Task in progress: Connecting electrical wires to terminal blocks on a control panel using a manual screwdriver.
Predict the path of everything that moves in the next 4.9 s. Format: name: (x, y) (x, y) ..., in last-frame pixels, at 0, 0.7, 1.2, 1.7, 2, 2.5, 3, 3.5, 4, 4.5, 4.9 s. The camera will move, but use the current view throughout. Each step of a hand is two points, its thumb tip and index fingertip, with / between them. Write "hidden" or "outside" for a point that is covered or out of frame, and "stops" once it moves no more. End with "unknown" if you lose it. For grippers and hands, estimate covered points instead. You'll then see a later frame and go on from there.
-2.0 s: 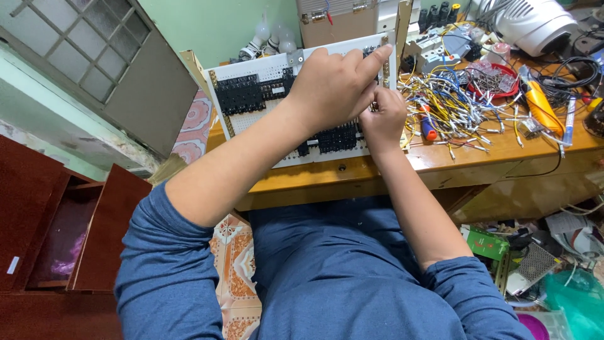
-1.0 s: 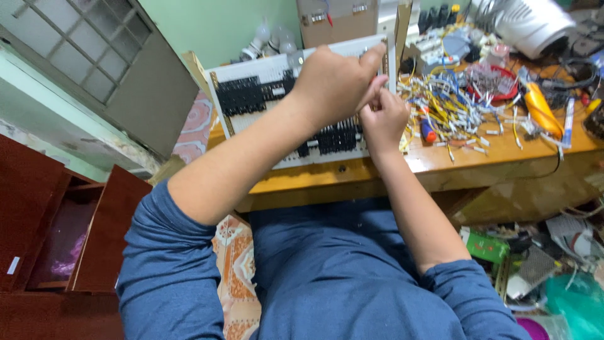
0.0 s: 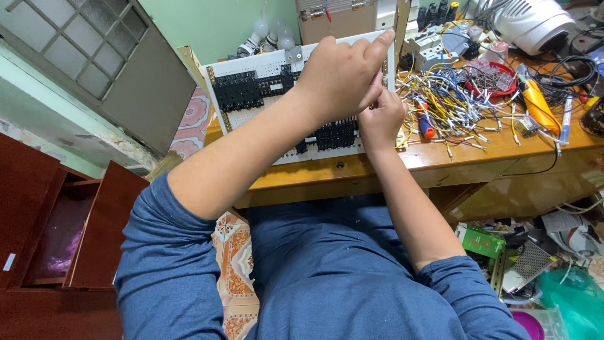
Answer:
left hand: (381, 75)/(388, 33) (379, 73)/(387, 30) (380, 74)/(386, 31) (378, 76)/(393, 39) (382, 74)/(388, 34) (386, 79)/(391, 34) (383, 76)/(389, 34) (373, 83)/(390, 32) (374, 79)/(407, 37) (371, 73)/(404, 48) (372, 72)/(403, 60)
right hand: (367, 89)/(362, 107) (366, 90)/(366, 109) (369, 82)/(369, 92) (359, 97)/(368, 93) (366, 88)/(368, 94) (359, 97)/(377, 76) (361, 96)/(367, 94) stops

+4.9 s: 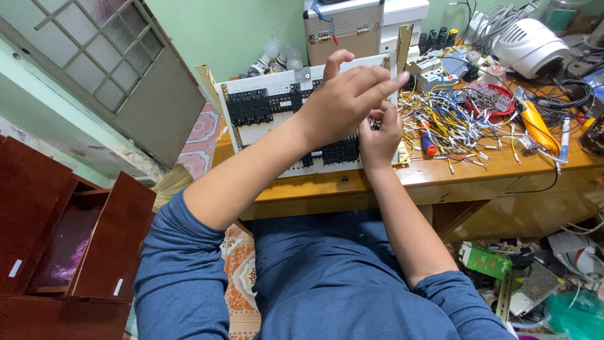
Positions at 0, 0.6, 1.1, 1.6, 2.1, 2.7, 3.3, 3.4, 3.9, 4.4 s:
blue and orange screwdriver: hidden hidden (359, 105) (312, 191) (290, 228) (296, 229) stops
left hand: (376, 89)/(405, 79) (382, 99)/(406, 88) (346, 113)/(358, 93) (294, 199)/(287, 179) (272, 221)/(272, 209) (279, 224)/(278, 212) (281, 223)/(281, 211) (281, 224)/(281, 211) (281, 225)/(282, 212) (284, 227)/(285, 214)
right hand: (366, 114)/(373, 109) (365, 113)/(373, 109) (363, 123)/(370, 113) (368, 135)/(372, 124) (363, 137)/(365, 131) (363, 139)/(363, 138) (362, 144)/(362, 137) (363, 144)/(363, 136) (364, 136)/(365, 130) (364, 129)/(363, 125)

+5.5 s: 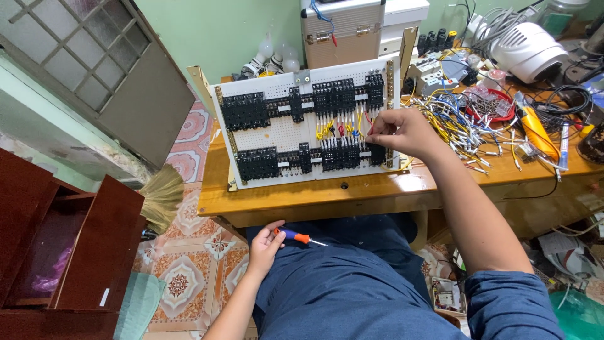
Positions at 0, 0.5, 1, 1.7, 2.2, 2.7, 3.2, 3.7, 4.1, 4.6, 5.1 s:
blue and orange screwdriver: (298, 237) (300, 237) (300, 237) (311, 219) (341, 222) (349, 228) (349, 232) (348, 233) (347, 191) (355, 168) (361, 166)
left hand: (284, 233)/(282, 220) (285, 233)/(283, 220) (285, 233)/(284, 220) (314, 223)/(312, 213) (340, 232)/(337, 220) (348, 239)/(348, 230) (348, 245)/(347, 237) (348, 246)/(348, 237) (354, 198)/(351, 185) (361, 174)/(361, 164) (371, 176)/(373, 168)

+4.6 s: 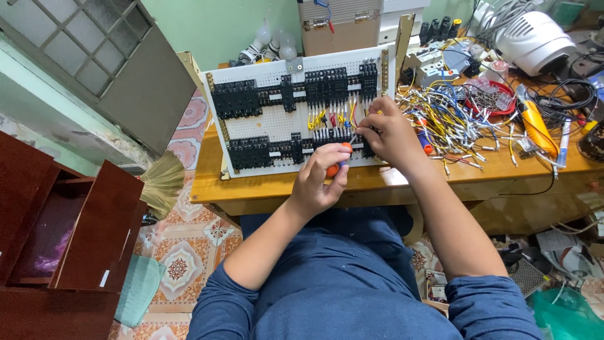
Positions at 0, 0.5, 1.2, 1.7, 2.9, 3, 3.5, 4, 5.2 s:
blue and orange screwdriver: (342, 160) (348, 157) (352, 159) (355, 161) hidden hidden (367, 161) hidden (362, 153)
left hand: (347, 166)/(348, 155) (358, 168)/(359, 159) (360, 171)/(361, 162) (364, 173)/(366, 163) (382, 178)/(379, 157) (383, 174)/(376, 160) (381, 174)/(376, 162) (382, 169)/(388, 135) (378, 172)/(373, 137)

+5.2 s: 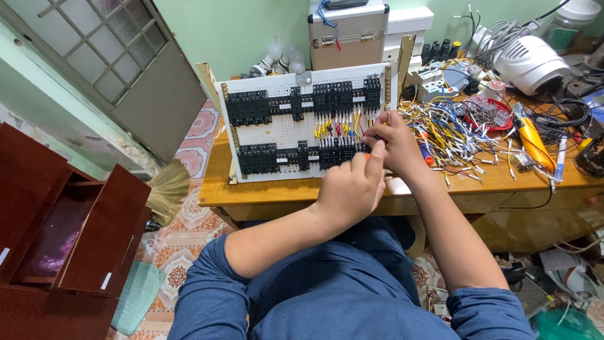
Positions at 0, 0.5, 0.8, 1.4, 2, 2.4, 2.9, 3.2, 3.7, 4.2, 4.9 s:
blue and orange screwdriver: (367, 158) (367, 159) (365, 160) (370, 172) (371, 172) (370, 171) (370, 171) (366, 161) stops
left hand: (382, 177)/(378, 143) (384, 174)/(381, 144) (382, 176)/(378, 144) (374, 178)/(369, 152) (382, 184)/(366, 152) (380, 185)/(368, 156) (380, 182)/(369, 154) (382, 176)/(381, 151) (375, 180)/(374, 158) (380, 182)/(391, 158) (377, 188)/(392, 177)

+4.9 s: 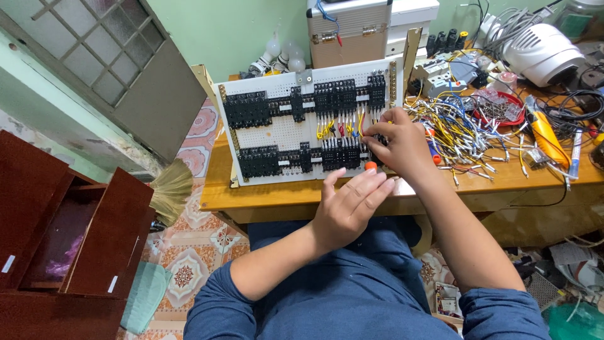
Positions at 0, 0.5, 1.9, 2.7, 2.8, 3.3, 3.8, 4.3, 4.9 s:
blue and orange screwdriver: (371, 169) (369, 168) (370, 173) (374, 177) (373, 176) (353, 215) (288, 229) (301, 250) (294, 239)
left hand: (383, 195)/(397, 184) (381, 195)/(397, 183) (377, 195)/(396, 188) (384, 203)/(402, 195) (383, 204)/(402, 196) (346, 234)/(361, 237) (266, 225)/(268, 218) (295, 250)/(304, 237) (281, 232)/(294, 238)
right hand: (367, 141)/(368, 135) (369, 138)/(371, 135) (368, 140)/(370, 135) (372, 133)/(368, 129) (374, 133)/(370, 130) (371, 135)/(370, 132) (391, 135)/(390, 129) (319, 236)/(316, 239) (325, 226)/(320, 225)

